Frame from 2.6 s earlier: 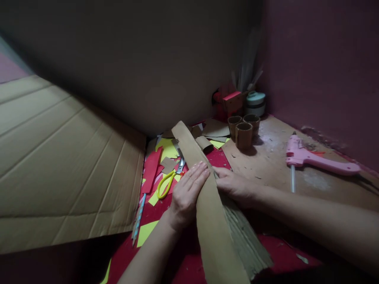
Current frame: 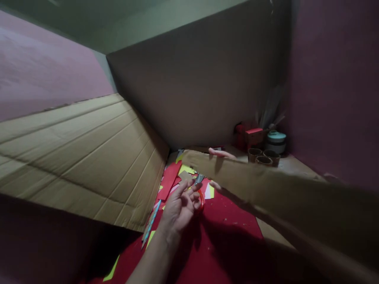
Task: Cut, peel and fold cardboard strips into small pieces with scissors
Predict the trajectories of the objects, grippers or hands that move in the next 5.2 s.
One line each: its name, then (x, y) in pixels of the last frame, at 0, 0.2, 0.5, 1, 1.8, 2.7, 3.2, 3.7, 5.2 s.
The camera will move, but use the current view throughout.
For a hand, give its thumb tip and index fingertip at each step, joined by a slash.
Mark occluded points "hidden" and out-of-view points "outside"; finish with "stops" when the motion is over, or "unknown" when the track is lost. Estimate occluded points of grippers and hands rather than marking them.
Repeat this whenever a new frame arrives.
long cardboard strip: (252, 184) (235, 198) (211, 218) (216, 220) (220, 205) (222, 205) (222, 207) (222, 207) (225, 206)
left hand: (188, 181)/(193, 180) (207, 179)/(211, 181) (200, 172)/(204, 172) (197, 170)/(199, 173) (225, 196)/(218, 175) (223, 197)/(227, 184) (225, 200)/(227, 185) (222, 202)/(229, 189) (219, 201)/(221, 173)

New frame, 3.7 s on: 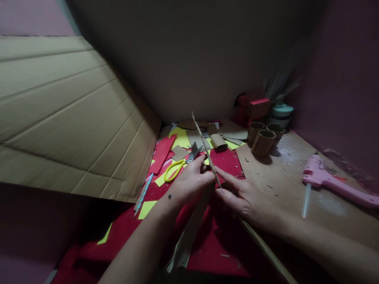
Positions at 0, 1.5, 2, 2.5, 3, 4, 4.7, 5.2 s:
long cardboard strip: (216, 181) (220, 180) (219, 179) (228, 175) (231, 176) (224, 182) (224, 183) (225, 194)
left hand: (217, 177)/(225, 164) (213, 175)/(218, 147) (215, 176)/(221, 147) (211, 181)/(220, 182) (224, 182)/(227, 180) (213, 173)/(214, 177) (212, 174)/(212, 180) (215, 184)/(217, 188)
right hand: (216, 189)/(209, 165) (222, 179)/(208, 173) (221, 183)/(211, 162) (232, 166)/(222, 179) (232, 164)/(226, 176) (225, 171)/(211, 175) (223, 173)/(214, 182) (223, 194)/(212, 178)

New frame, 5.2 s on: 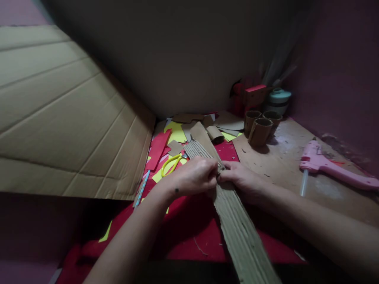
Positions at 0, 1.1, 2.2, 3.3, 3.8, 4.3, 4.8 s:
long cardboard strip: (221, 185) (223, 183) (227, 187) (228, 185) (224, 184) (223, 180) (224, 172)
left hand: (211, 177)/(213, 181) (210, 178)/(212, 182) (218, 175)/(216, 176) (219, 171)/(217, 174) (218, 170)/(217, 175) (212, 164)/(210, 170) (213, 164)/(207, 161)
right hand: (219, 186)/(207, 170) (218, 178)/(209, 165) (223, 173)/(215, 167) (222, 169)/(221, 177) (215, 174)/(216, 174) (219, 168)/(215, 173) (223, 162)/(213, 166)

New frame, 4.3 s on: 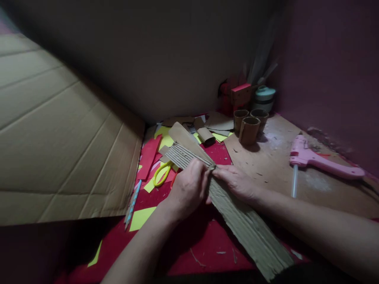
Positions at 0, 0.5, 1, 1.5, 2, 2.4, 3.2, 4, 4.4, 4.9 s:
long cardboard strip: (216, 185) (215, 176) (218, 184) (212, 185) (213, 189) (209, 181) (207, 178) (200, 179) (199, 189) (199, 194)
left hand: (203, 170)/(202, 176) (203, 170)/(197, 167) (210, 177)/(212, 176) (204, 175)/(207, 177) (208, 178)/(213, 172) (197, 178)/(205, 170) (199, 172)/(205, 170) (197, 174)/(202, 164) (201, 180)/(205, 163) (195, 178)/(201, 168)
right hand: (210, 173)/(207, 179) (215, 166)/(204, 171) (215, 172)/(215, 179) (206, 177)/(200, 180) (209, 180)/(206, 178) (214, 190)/(215, 185) (212, 187)/(206, 182) (207, 190)/(200, 190) (208, 193)/(193, 190) (204, 197)/(200, 198)

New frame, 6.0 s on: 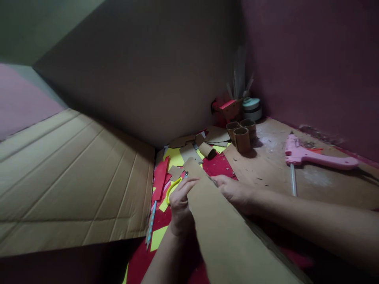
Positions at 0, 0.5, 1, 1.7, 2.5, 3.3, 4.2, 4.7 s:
long cardboard strip: (208, 204) (213, 194) (209, 195) (204, 186) (201, 177) (204, 180) (209, 181) (207, 181)
left hand: (200, 190)/(202, 185) (202, 184)/(204, 180) (200, 184)/(202, 180) (201, 184)/(205, 178) (199, 211)/(205, 187) (203, 179)/(205, 187) (207, 176)/(207, 182) (206, 179)/(205, 184)
right hand: (207, 206)/(194, 195) (208, 196)/(195, 198) (205, 195)/(195, 200) (212, 185)/(206, 197) (204, 176)/(200, 187) (206, 181)/(194, 172) (210, 178)/(202, 182) (210, 182)/(198, 180)

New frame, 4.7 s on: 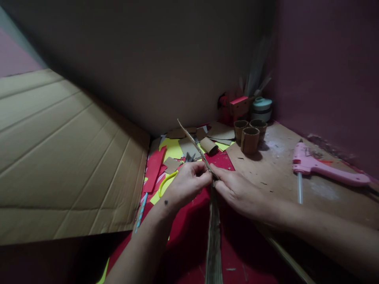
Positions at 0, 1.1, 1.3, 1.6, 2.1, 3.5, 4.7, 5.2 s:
long cardboard strip: (213, 180) (211, 183) (211, 184) (213, 184) (211, 186) (214, 172) (211, 173) (207, 172)
left hand: (212, 177)/(210, 182) (208, 178)/(206, 182) (208, 178)/(206, 182) (210, 179)/(210, 184) (206, 182)/(204, 185) (206, 162)/(208, 172) (205, 172)/(205, 171) (201, 168)/(202, 169)
right hand: (216, 182)/(201, 177) (213, 182)/(201, 183) (213, 182)/(201, 185) (215, 183)/(203, 181) (213, 183)/(204, 193) (209, 169)/(205, 186) (215, 184)/(217, 199) (212, 183)/(218, 201)

